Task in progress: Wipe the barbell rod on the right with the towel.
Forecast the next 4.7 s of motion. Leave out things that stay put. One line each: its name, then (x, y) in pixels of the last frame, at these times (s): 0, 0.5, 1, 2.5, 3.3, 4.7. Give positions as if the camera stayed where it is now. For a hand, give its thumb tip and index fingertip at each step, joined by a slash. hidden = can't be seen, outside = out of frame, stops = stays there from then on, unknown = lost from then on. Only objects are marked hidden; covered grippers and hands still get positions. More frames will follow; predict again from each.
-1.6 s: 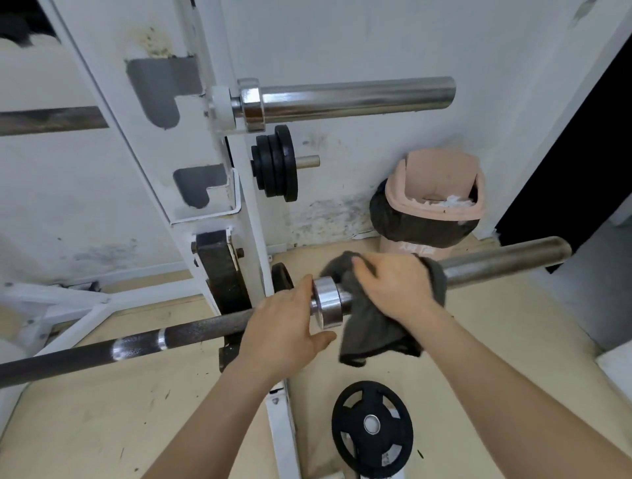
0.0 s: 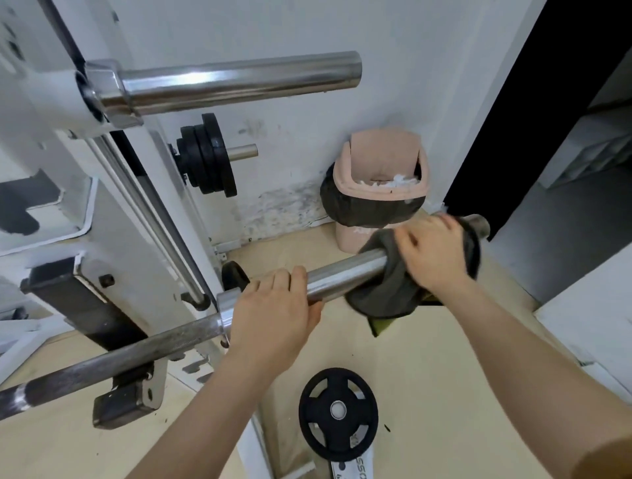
green and gray towel: (400, 281) (326, 320) (229, 370) outside outside outside
left hand: (318, 300)/(294, 282) (270, 287)/(273, 273) (150, 377)/(171, 342) outside outside outside

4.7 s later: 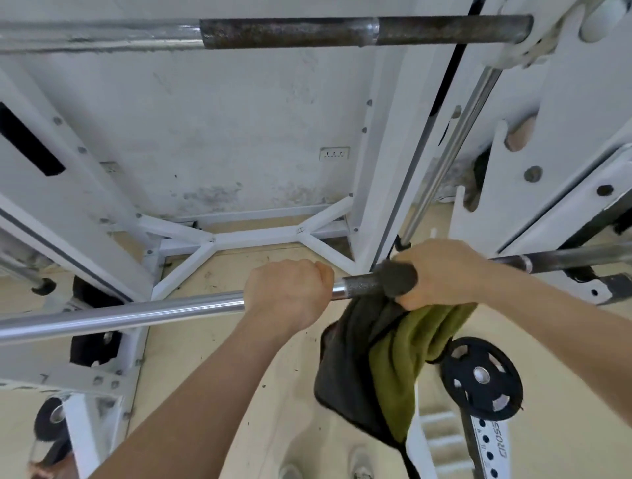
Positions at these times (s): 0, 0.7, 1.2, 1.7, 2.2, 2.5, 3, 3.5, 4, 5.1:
green and gray towel: (385, 351) (449, 317) (390, 305) (525, 275) (468, 298) (415, 304) (520, 299) (397, 301) (489, 315) (451, 297)
left hand: (306, 277)/(311, 268) (301, 278)/(307, 285) (304, 273)/(312, 253) (472, 287)/(483, 241) (510, 261)/(513, 251) (425, 287)/(402, 261) (543, 254)/(541, 249) (465, 267)/(474, 263) (448, 272)/(450, 268) (453, 278)/(446, 276)
right hand: (397, 304)/(402, 289) (460, 283)/(474, 271) (448, 292)/(462, 272) (457, 305)/(436, 262) (573, 270)/(565, 250) (578, 263)/(561, 250) (599, 256)/(571, 244) (588, 265)/(570, 251) (585, 263)/(575, 253) (568, 268)/(568, 255)

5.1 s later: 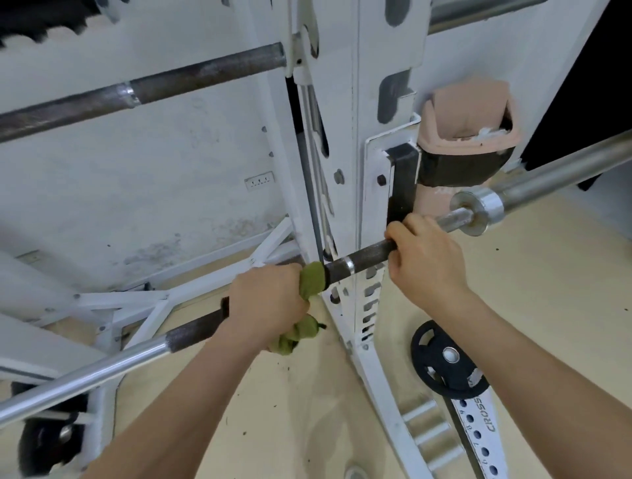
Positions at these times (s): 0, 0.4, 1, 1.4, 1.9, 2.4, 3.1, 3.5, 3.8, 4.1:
green and gray towel: (299, 311) (332, 297) (283, 298) (262, 357) (154, 381) outside outside outside outside outside
left hand: (297, 293)/(291, 292) (361, 254)/(360, 252) (359, 259)/(360, 252) (247, 321)/(240, 313) outside outside outside outside outside outside
right hand: (397, 252)/(394, 240) (396, 255)/(392, 246) (396, 264)/(390, 248) (338, 295)/(315, 238) (108, 377)/(119, 351) outside outside outside outside outside

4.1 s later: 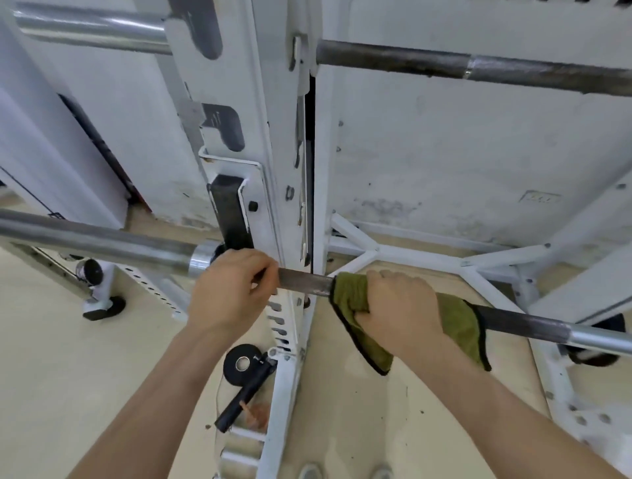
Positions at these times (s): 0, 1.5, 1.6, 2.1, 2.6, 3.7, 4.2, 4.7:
green and gray towel: (400, 321) (317, 343) (334, 319) (297, 331) (370, 303) (455, 329) (505, 336) (467, 338)
left hand: (270, 263)/(267, 282) (258, 258)/(254, 282) (258, 258)/(254, 283) (269, 263)/(262, 271) (291, 318)/(311, 269) (548, 349)/(526, 326) (508, 304)/(497, 322) (480, 273)/(444, 306)
right hand: (358, 300)/(372, 293) (319, 299)/(327, 287) (373, 316)/(385, 297) (309, 297)/(326, 282) (302, 309)/(312, 280) (590, 332)/(554, 315) (558, 334)/(521, 332) (511, 351)/(503, 342)

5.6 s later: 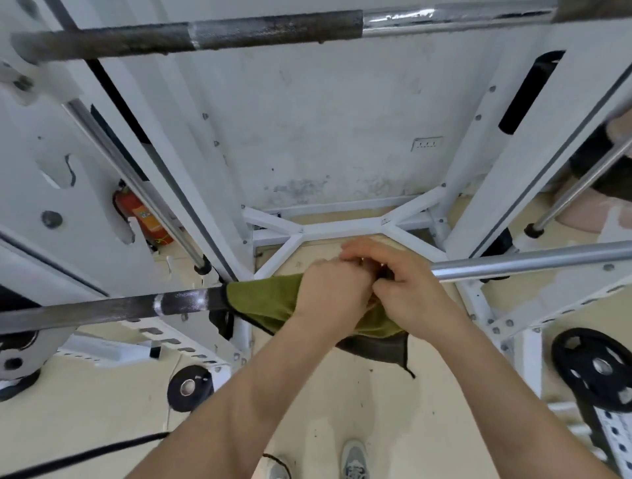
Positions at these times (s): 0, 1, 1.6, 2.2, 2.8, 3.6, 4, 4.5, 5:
green and gray towel: (316, 311) (79, 351) (104, 347) (91, 346) (117, 334) (173, 327) (162, 338) (162, 324) (348, 314)
left hand: (361, 277)/(354, 265) (3, 332)/(38, 300) (9, 329)/(37, 293) (23, 333)/(39, 298) (16, 332)/(48, 304) (113, 334)/(129, 301) (239, 317)/(236, 270) (155, 317)/(137, 301) (360, 276)/(363, 271)
right hand: (379, 288)/(334, 253) (77, 310)/(65, 290) (85, 326)/(93, 303) (99, 321)/(89, 297) (132, 293)/(187, 303) (162, 299)/(163, 307) (256, 308)/(258, 293) (194, 317)/(191, 294) (366, 306)/(378, 261)

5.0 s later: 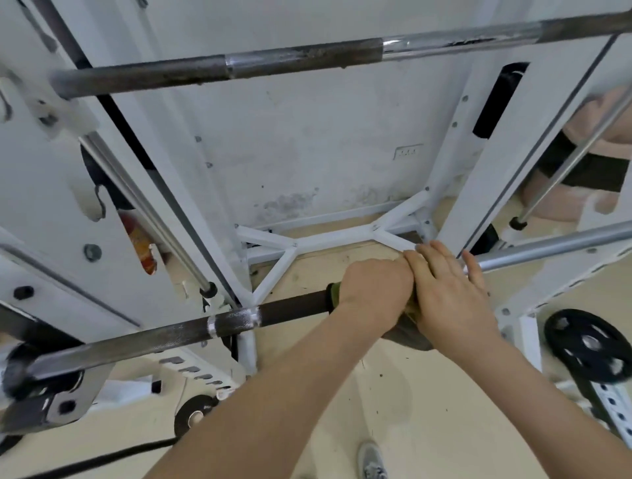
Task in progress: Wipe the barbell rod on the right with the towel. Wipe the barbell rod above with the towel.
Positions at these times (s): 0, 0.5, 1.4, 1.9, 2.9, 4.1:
green and gray towel: (390, 316) (460, 263) (482, 177) (583, 158) (556, 99) (525, 84)
left hand: (398, 279)/(398, 273) (450, 223)/(455, 235) (496, 192)/(460, 137) (615, 63)/(609, 79) (448, 11)/outside (471, 78)/(476, 59)
right hand: (407, 306)/(411, 263) (527, 258)/(539, 219) (526, 59)/(496, 87) (594, 118)/outside (540, 74)/(541, 17) (544, 38)/outside

